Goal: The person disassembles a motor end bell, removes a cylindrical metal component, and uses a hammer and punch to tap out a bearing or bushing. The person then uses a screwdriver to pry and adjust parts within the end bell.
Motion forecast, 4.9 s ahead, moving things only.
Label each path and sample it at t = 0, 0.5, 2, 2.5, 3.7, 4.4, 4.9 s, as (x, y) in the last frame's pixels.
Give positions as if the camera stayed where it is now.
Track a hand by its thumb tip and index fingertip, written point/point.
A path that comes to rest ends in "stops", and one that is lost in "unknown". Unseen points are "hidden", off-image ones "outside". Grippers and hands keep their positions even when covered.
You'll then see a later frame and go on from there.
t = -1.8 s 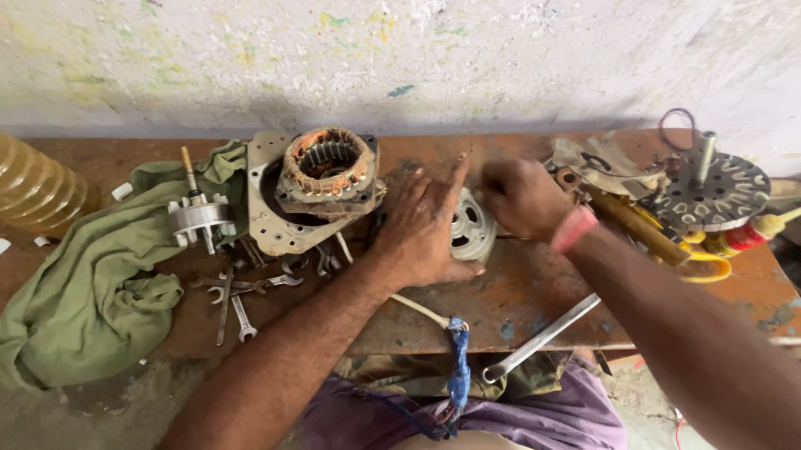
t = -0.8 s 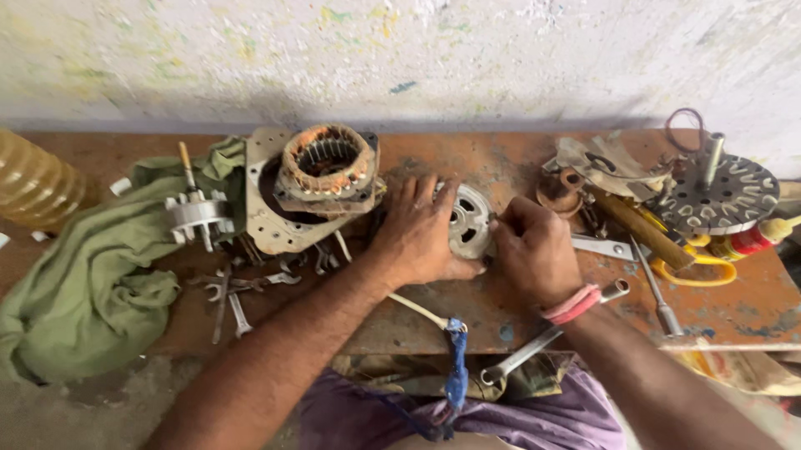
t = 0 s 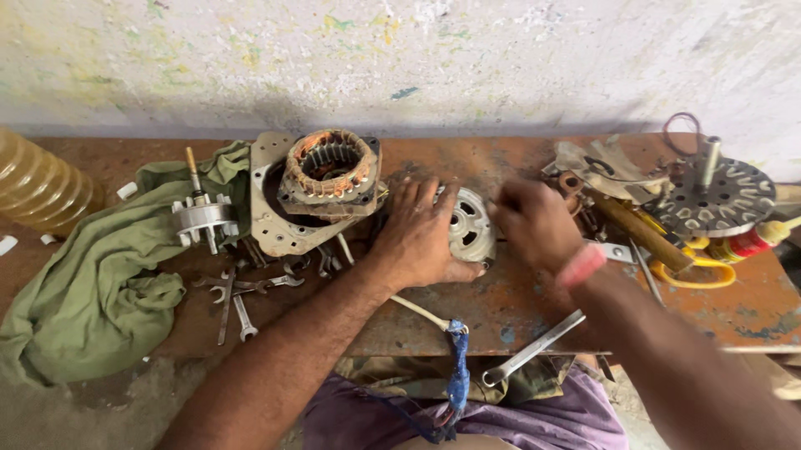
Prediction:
round silver motor end bell: (456, 228) (459, 227) (461, 244) (461, 244) (457, 229) stops
left hand: (476, 277)/(453, 180) (474, 278)/(451, 182) (475, 218)/(479, 201) (468, 222)/(479, 192) (473, 282)/(453, 172) (476, 280)/(451, 165) (474, 279)/(449, 166)
right hand: (491, 206)/(504, 210) (496, 214)/(505, 218) (483, 232)/(491, 216) (485, 220)/(486, 224) (472, 203)/(488, 206) (463, 191)/(487, 192) (467, 206)/(487, 205)

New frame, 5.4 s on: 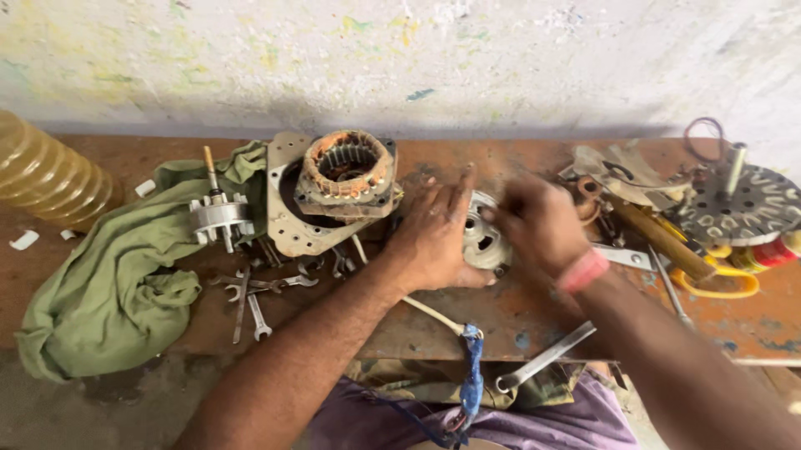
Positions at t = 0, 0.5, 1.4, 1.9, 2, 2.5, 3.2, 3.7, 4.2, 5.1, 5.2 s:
left hand: (488, 285)/(464, 165) (486, 284)/(463, 163) (482, 290)/(472, 165) (498, 283)/(475, 167) (500, 285)/(476, 162) (491, 283)/(471, 162) (494, 284)/(474, 163) (489, 285)/(473, 162) (492, 288)/(476, 165) (495, 289)/(480, 167) (494, 290)/(483, 170)
right hand: (485, 215)/(507, 214) (491, 217)/(508, 221) (488, 174)/(492, 176) (517, 223)/(520, 216) (517, 228)/(521, 225) (490, 214)/(504, 221) (493, 201)/(496, 204) (492, 218)/(504, 219) (499, 210)/(504, 215) (495, 212)/(500, 220) (499, 237)/(503, 237)

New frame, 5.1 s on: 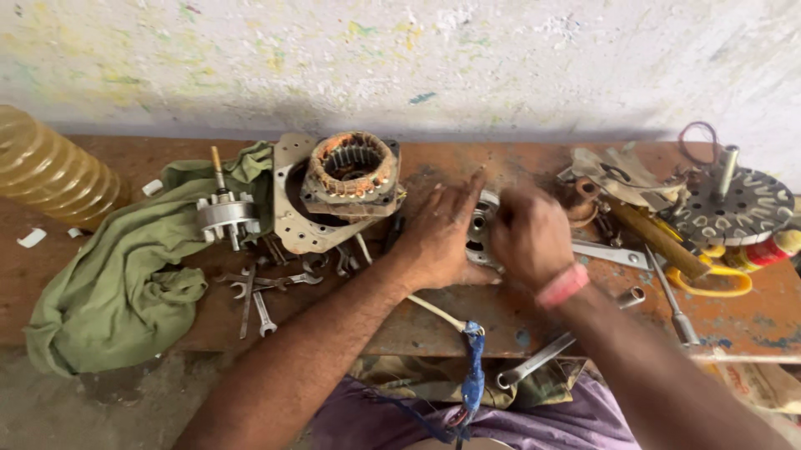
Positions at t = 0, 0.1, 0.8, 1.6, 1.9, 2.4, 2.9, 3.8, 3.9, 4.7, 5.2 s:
small folded piece of sandpaper: hidden hidden (495, 222) (496, 221) (504, 227) (486, 203) (488, 214) (484, 199) (489, 207) (495, 230) (482, 198)
left hand: (495, 286)/(481, 167) (494, 288)/(483, 170) (487, 221)/(485, 211) (488, 287)/(480, 169) (490, 289)/(479, 171) (487, 284)/(479, 173) (485, 285)/(471, 167) stops
right hand: (495, 210)/(500, 218) (499, 234)/(503, 235) (504, 221)/(501, 218) (504, 222)/(497, 210) (515, 245)/(493, 219) (505, 242)/(488, 219) (506, 227)/(481, 209) (509, 234)/(490, 215) (502, 224)/(480, 210) (503, 236)/(478, 208) (504, 241)/(501, 225)

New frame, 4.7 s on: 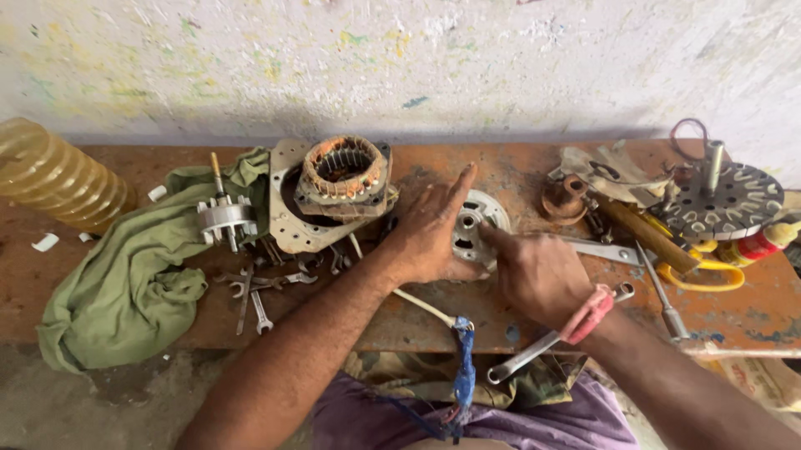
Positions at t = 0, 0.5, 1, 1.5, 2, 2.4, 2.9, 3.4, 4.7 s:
small folded piece of sandpaper: (486, 226) (472, 195) (474, 192) (476, 190) (477, 187) (515, 228) stops
yellow screwdriver with black tape: (658, 226) (658, 226) (658, 226) (658, 226) (658, 226) (657, 224) (656, 222) (658, 226) (588, 84)
left hand: (479, 280)/(462, 162) (480, 279)/(465, 165) (482, 280)/(464, 161) (480, 279)/(466, 165) (483, 279)/(469, 161) (496, 260)/(475, 163) (492, 232)/(472, 168) (490, 228)/(470, 175) (477, 212)/(450, 187)
right hand: (493, 232)/(469, 205) (496, 237)/(494, 222) (499, 228)/(480, 209) (496, 231)/(477, 205) (510, 211)/(490, 190) (620, 226)/(632, 213) (675, 241)/(691, 238) (681, 243)/(685, 234) (503, 147)/(495, 158)

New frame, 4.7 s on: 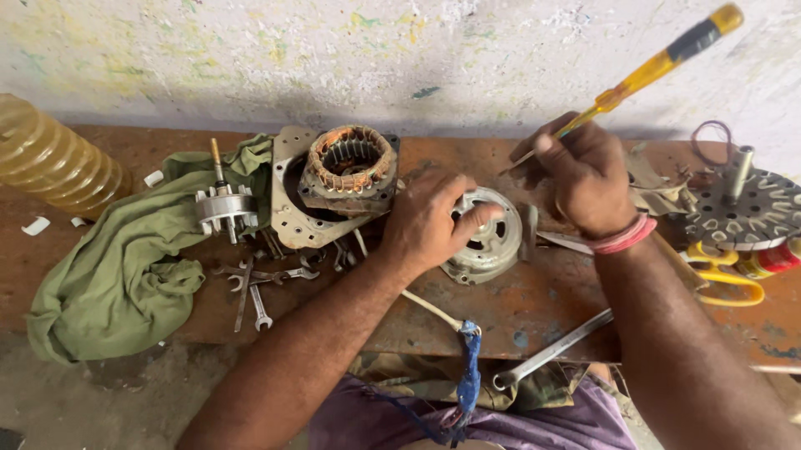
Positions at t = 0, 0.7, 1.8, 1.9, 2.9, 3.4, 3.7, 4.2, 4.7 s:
round silver motor end bell: (479, 235) (483, 224) stops
yellow screwdriver with black tape: (632, 85) (590, 132) (586, 153) (589, 145) (595, 149) (603, 144) (601, 138) (594, 147) (593, 143)
left hand: (501, 214)/(472, 186) (510, 275)/(479, 166) (510, 270)/(480, 166) (511, 269)/(481, 165) (514, 273)/(484, 166) stops
right hand: (533, 147)/(523, 158) (510, 195)/(516, 192) (511, 194)/(519, 191) (510, 196)/(519, 191) (513, 192)/(525, 190) (513, 190)/(522, 189) (516, 192)/(528, 190) (510, 192)/(521, 191) (516, 194)/(521, 193)

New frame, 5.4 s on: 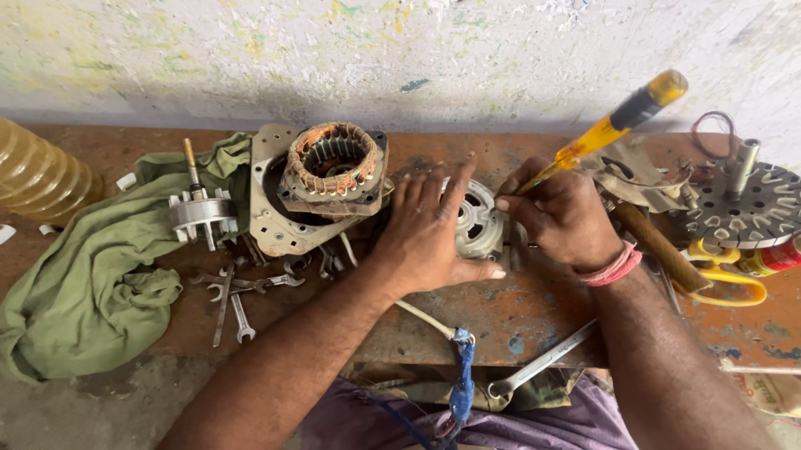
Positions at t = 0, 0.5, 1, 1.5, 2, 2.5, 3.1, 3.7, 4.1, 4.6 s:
yellow screwdriver with black tape: (597, 136) (585, 156) (549, 173) (532, 155) (583, 183) (581, 211) (574, 189) (578, 208) (573, 212) (575, 228)
left hand: (493, 275)/(467, 160) (484, 274)/(466, 160) (484, 273)/(466, 157) (483, 273)/(459, 157) (482, 269)/(461, 157) (482, 270)/(456, 157) (481, 272)/(456, 159) (480, 273)/(454, 161) stops
right hand: (505, 202)/(510, 199) (499, 192)/(504, 192) (487, 192)/(490, 194) (495, 183)/(496, 177) (491, 200)/(507, 201) (484, 204)/(497, 207) (484, 204)/(494, 207) (480, 203)/(484, 205) (481, 203)/(489, 210) (469, 207)/(480, 212)

